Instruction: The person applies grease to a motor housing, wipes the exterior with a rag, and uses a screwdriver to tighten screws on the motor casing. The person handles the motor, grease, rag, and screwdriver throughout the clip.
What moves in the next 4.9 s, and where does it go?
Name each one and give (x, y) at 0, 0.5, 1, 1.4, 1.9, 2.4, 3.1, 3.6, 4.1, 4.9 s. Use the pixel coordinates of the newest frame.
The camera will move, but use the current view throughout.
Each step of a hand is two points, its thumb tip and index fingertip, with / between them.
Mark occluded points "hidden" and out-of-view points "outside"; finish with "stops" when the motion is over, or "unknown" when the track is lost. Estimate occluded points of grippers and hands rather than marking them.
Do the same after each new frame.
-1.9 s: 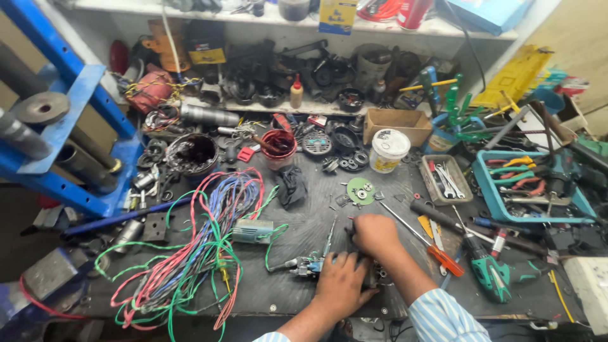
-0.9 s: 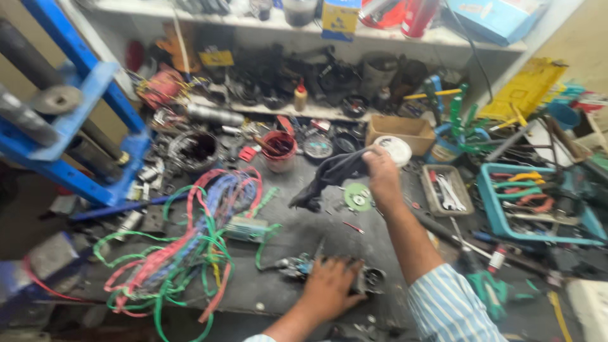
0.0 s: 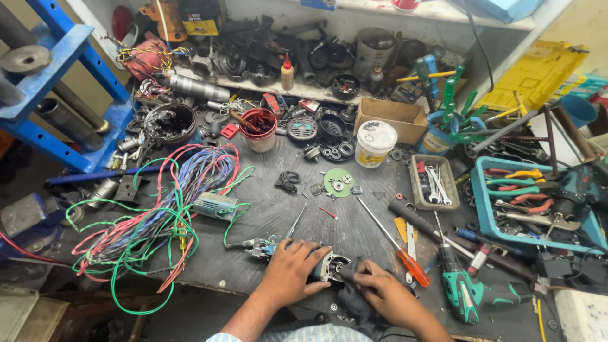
dark grey rag: (353, 296) (340, 296) (334, 284) (327, 283) (341, 281) (348, 290) (358, 291) (347, 274) (350, 263) (348, 260)
right hand: (362, 295)/(354, 284) (331, 282)/(342, 256) (337, 253)/(333, 255) (331, 259)/(343, 252) (330, 288)/(343, 253) (349, 286)/(339, 263) (333, 268)/(336, 261) (343, 305)/(345, 271) (357, 287)/(345, 272) (343, 291)/(348, 272)

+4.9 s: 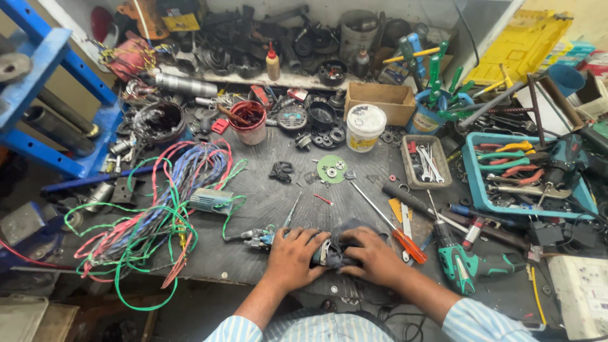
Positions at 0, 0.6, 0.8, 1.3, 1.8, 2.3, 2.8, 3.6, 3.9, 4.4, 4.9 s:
dark grey rag: (346, 243) (388, 193) (361, 202) (366, 208) (365, 215) stops
long orange-handled screwdriver: (390, 226) (390, 226) (390, 226) (390, 226) (390, 227) (394, 228) (394, 228) (394, 228) (394, 228) (395, 230) (490, 219)
small screw: hidden hidden hidden hidden hidden hidden hidden (269, 270) (267, 271) (287, 265) (306, 259)
left hand: (325, 269)/(327, 233) (329, 270)/(327, 233) (329, 273)/(327, 235) (324, 250)/(326, 221) (298, 185)/(300, 183) (296, 187)/(300, 183) (318, 248)/(318, 244) (282, 269)/(278, 265) (279, 273)/(275, 270) (301, 249)/(302, 247) (314, 250)/(318, 248)
right hand: (344, 273)/(348, 255) (373, 226)/(387, 213) (353, 242)/(355, 226) (373, 230)/(379, 224) (399, 248)/(409, 253) (461, 249)/(465, 241) (353, 272)/(352, 261) (286, 236)/(285, 228) (281, 251)/(282, 244) (389, 233)/(408, 218) (501, 235)/(512, 228)

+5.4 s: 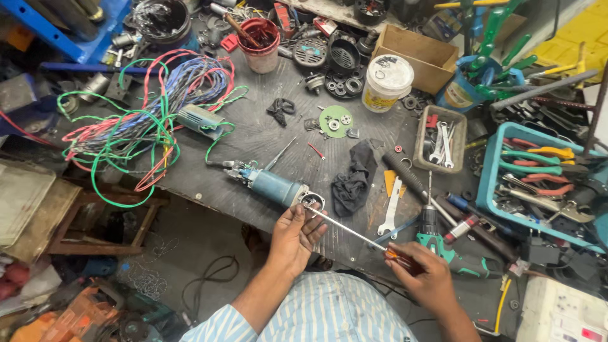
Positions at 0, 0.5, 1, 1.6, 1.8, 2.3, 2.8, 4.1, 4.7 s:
long orange-handled screwdriver: (369, 241) (368, 238) (365, 245) (366, 251) (370, 241) (369, 246) (373, 261) (356, 250) (356, 248)
small screw: (305, 205) (304, 209) (306, 205) (309, 209) (308, 206) (310, 212) (311, 233) (301, 210) (303, 210)
left hand: (298, 207)/(307, 208) (296, 207)/(302, 205) (301, 203)/(307, 203) (301, 207)/(305, 205) (300, 204)/(304, 202) (301, 208)/(305, 205) (304, 228)/(308, 228) (297, 210)/(300, 213) (298, 211)/(301, 215)
right hand: (391, 263)/(391, 245) (392, 257)/(391, 241) (387, 268)/(387, 253) (380, 273)/(388, 261) (389, 261)/(392, 246) (388, 265)/(392, 252) (393, 276)/(393, 259) (376, 270)/(379, 255) (375, 268)/(379, 254)

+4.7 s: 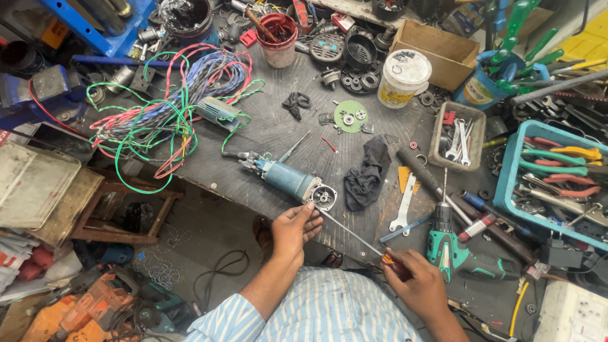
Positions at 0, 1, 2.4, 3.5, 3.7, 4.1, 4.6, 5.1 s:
long orange-handled screwdriver: (367, 244) (365, 243) (371, 239) (373, 233) (371, 236) (372, 233) (371, 236) (367, 239)
left hand: (310, 206)/(312, 209) (300, 201)/(303, 203) (304, 211)/(316, 174) stops
right hand: (386, 266)/(390, 252) (381, 265)/(389, 250) (385, 257)/(393, 249) (395, 254)/(396, 241) (392, 250)/(394, 240) (392, 252)/(397, 240) (390, 255)/(396, 241) (382, 261)/(387, 252)

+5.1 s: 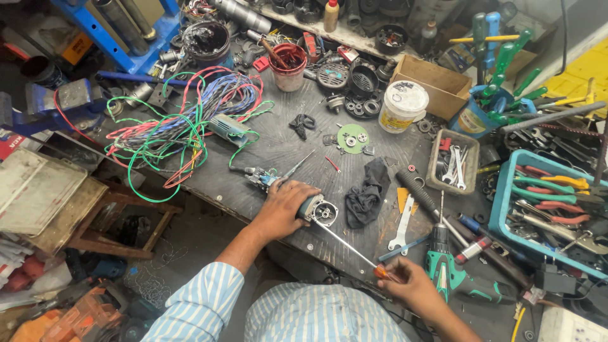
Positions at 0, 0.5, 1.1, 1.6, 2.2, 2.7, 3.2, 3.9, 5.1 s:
right hand: (380, 281)/(385, 273) (383, 273)/(381, 276) (380, 288)/(384, 280) (382, 278)/(383, 270) (383, 286)/(384, 278) (385, 274)/(387, 261) (392, 272)/(398, 267) (388, 278)/(393, 266) (383, 276)/(378, 281)

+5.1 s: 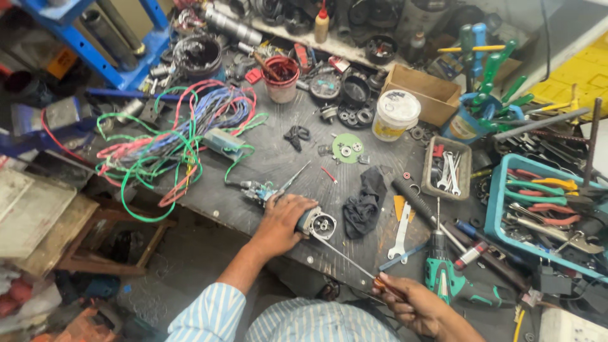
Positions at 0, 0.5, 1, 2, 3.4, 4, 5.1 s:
blue angle grinder motor with metal gear head: (291, 209) (291, 211) (292, 208) (290, 208) (293, 211) (287, 224) (288, 222)
long orange-handled screwdriver: (363, 271) (363, 269) (362, 271) (360, 271) (397, 276) (399, 280) (368, 289)
left hand: (304, 237)/(315, 204) (305, 237)/(315, 203) (305, 237)/(314, 204) (305, 235)/(315, 203) (299, 237)/(316, 204) (289, 244)/(312, 214) (315, 148)/(313, 145)
right hand: (383, 283)/(378, 288) (381, 292)/(389, 279) (379, 295)/(381, 293) (379, 272)/(373, 294) (408, 290)/(401, 294) (400, 298)/(388, 292) (364, 309)/(362, 303)

